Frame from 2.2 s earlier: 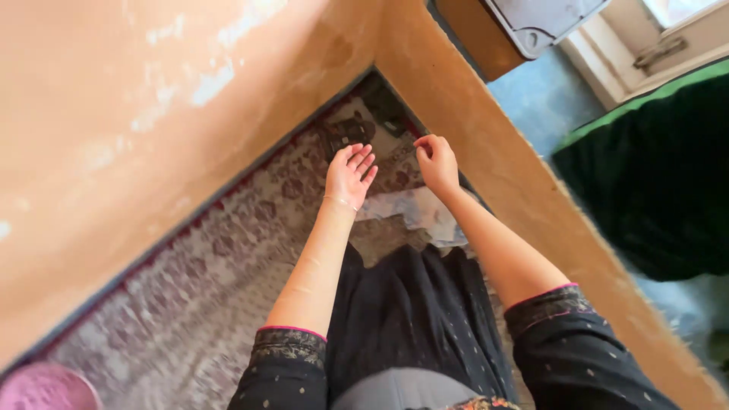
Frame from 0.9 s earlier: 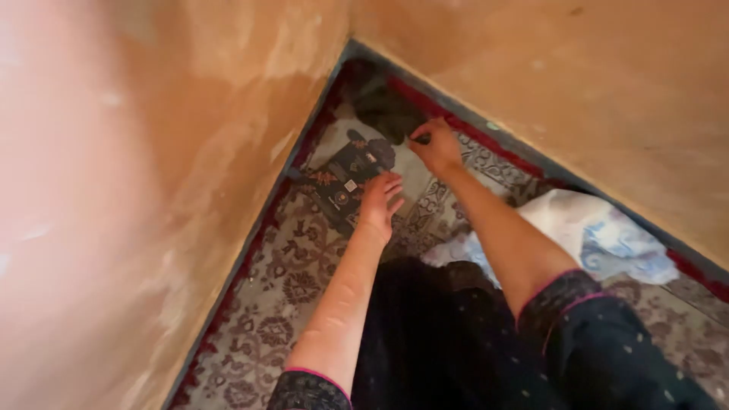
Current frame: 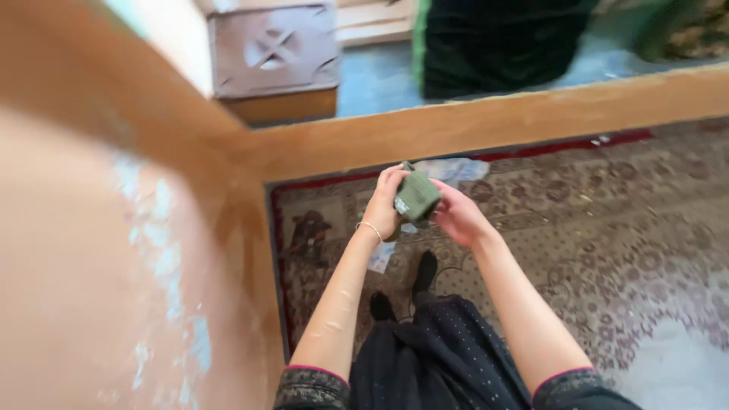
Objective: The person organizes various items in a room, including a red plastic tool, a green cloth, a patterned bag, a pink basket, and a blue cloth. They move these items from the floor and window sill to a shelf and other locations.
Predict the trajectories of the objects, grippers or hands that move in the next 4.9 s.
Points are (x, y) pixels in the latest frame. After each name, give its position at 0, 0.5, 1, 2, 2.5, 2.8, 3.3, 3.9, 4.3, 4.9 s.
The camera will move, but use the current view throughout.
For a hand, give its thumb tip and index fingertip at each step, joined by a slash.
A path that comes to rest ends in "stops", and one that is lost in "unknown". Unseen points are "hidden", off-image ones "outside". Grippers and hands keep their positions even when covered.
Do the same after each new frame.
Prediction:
olive green socks: (417, 196) (596, 227) outside outside outside outside outside outside hidden hidden
left hand: (407, 210)/(412, 174) (675, 213)/(651, 204) outside outside outside outside outside outside outside outside
right hand: (432, 197)/(420, 176) (690, 229)/(689, 220) outside outside outside outside outside outside outside outside

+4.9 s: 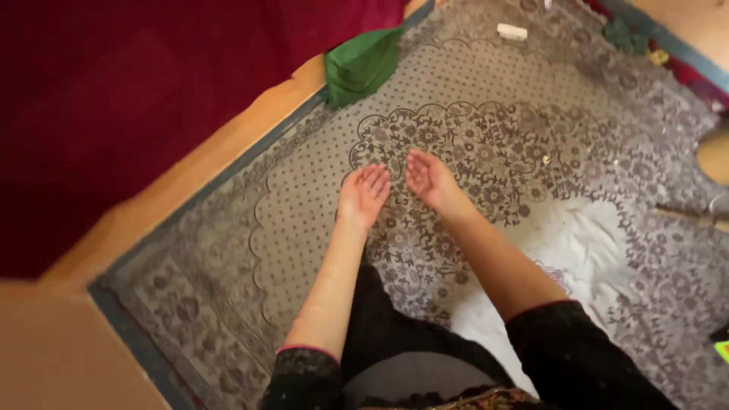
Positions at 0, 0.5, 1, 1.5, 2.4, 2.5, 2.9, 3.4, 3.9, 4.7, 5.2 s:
dark red curtain panel: (302, 28) (302, 28) (302, 28) (302, 28) outside outside outside outside outside outside outside
left hand: (361, 167)/(372, 165) (380, 27)/(389, 30) outside outside outside outside outside outside outside outside outside
right hand: (418, 151)/(412, 150) (441, 31)/(434, 35) outside outside outside outside outside outside outside outside outside

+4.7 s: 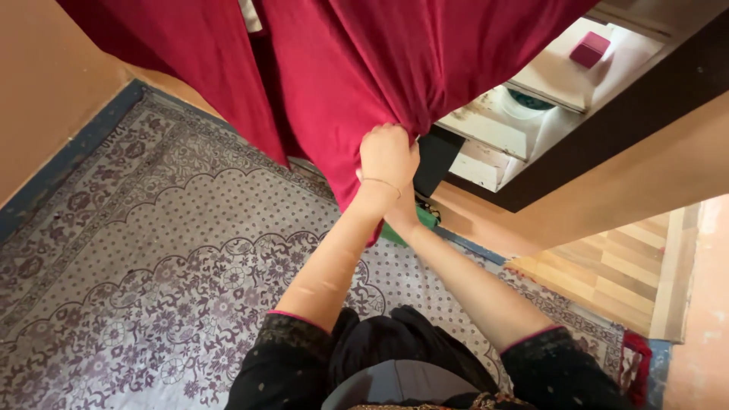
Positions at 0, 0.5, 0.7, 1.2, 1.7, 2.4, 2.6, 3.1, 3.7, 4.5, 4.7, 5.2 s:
dark red curtain panel: (387, 74) (363, 83) (361, 85) (383, 59) (357, 82) (357, 66) (371, 65) (379, 104) (383, 34) outside (439, 12) (412, 15)
left hand: (418, 144)/(400, 141) (331, 123)/(295, 132) (299, 106)/(329, 119) (389, 97)/(381, 95) (336, 109)/(309, 107) (379, 100)/(364, 90) (411, 98)/(383, 100) (369, 112)/(374, 110) (434, 78)/(405, 68) (492, 35)/(476, 50) (468, 66)/(468, 74) (461, 74)/(466, 84)
right hand: (382, 165)/(404, 148) (407, 149)/(396, 138) (401, 149)/(391, 142) (386, 165)/(416, 124) (386, 145)/(402, 130) (374, 178)/(391, 152) (362, 158)/(381, 128) (374, 165)/(379, 149) (368, 147)/(401, 107) (542, 41)/outside (510, 71)/(510, 42) (485, 35)/(486, 18)

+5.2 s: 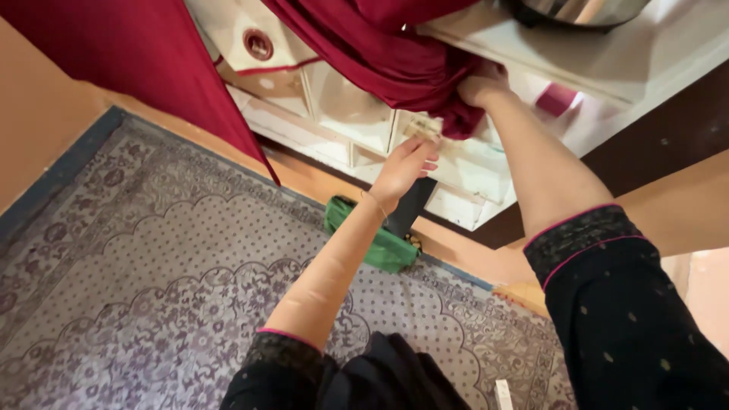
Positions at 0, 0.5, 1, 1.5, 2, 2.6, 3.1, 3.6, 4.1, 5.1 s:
dark red curtain panel: (387, 59) (448, 106) (448, 106) hidden hidden hidden hidden hidden hidden hidden
green floral patterned bag: (376, 239) (376, 239) (376, 239) (366, 228) (283, 299) (92, 386) outside outside outside outside
left hand: (430, 143)/(439, 148) (383, 186)/(387, 194) (339, 243)/(348, 243) (346, 275)/(353, 274) (281, 328)/(288, 328) (96, 376)/(117, 378) outside outside outside outside
right hand: (464, 80)/(466, 61) (411, 190)/(411, 188) (384, 256)/(390, 252) (401, 250)/(414, 229) (294, 294)/(298, 286) (54, 389)/(74, 376) outside outside outside outside

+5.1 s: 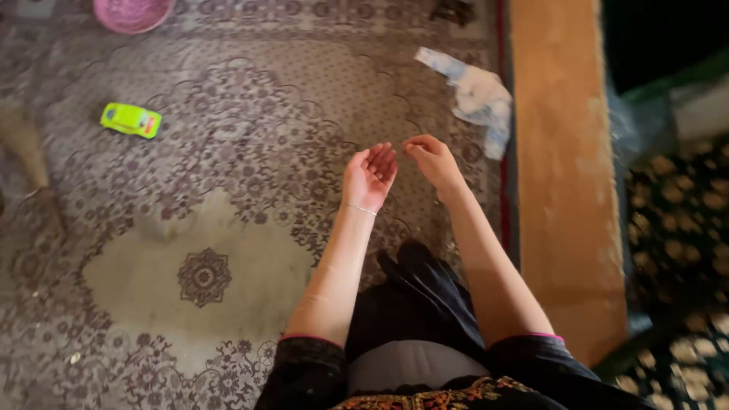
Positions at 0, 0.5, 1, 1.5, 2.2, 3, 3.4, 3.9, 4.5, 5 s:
pink plastic basket: (133, 9) (133, 9) (133, 9) (133, 9) (133, 9) (133, 9) outside outside (138, 5) (250, 78)
left hand: (367, 149)/(377, 145) (312, 44)/(321, 43) outside outside outside outside (160, 1)/outside outside (164, 5)/(166, 13) (260, 58)/(255, 67)
right hand: (407, 146)/(404, 142) (362, 26)/(360, 32) outside outside outside outside outside/(173, 3) outside outside/(130, 2) (240, 57)/(241, 84)

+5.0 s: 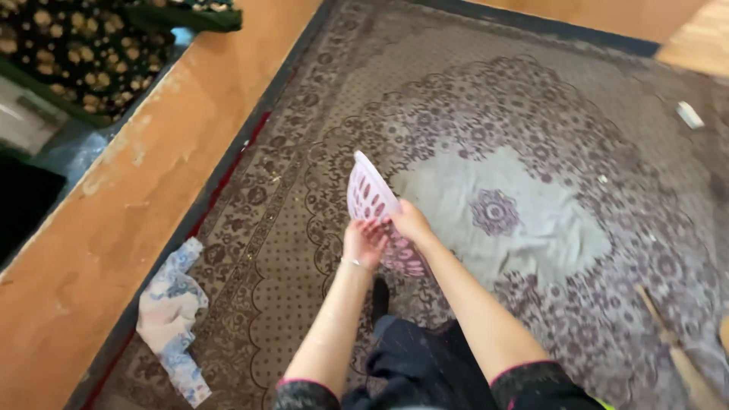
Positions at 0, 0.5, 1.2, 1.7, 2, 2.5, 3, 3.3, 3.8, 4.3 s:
pink plastic basket: (382, 214) (274, 71) outside outside outside outside hidden hidden hidden hidden
left hand: (364, 216)/(372, 215) (239, 61)/(249, 72) outside outside outside outside outside outside/(487, 0) (635, 35)/(634, 44) outside
right hand: (382, 214)/(391, 205) (267, 44)/(268, 38) outside outside outside outside outside (500, 8)/(502, 5) (630, 62)/(634, 59) outside

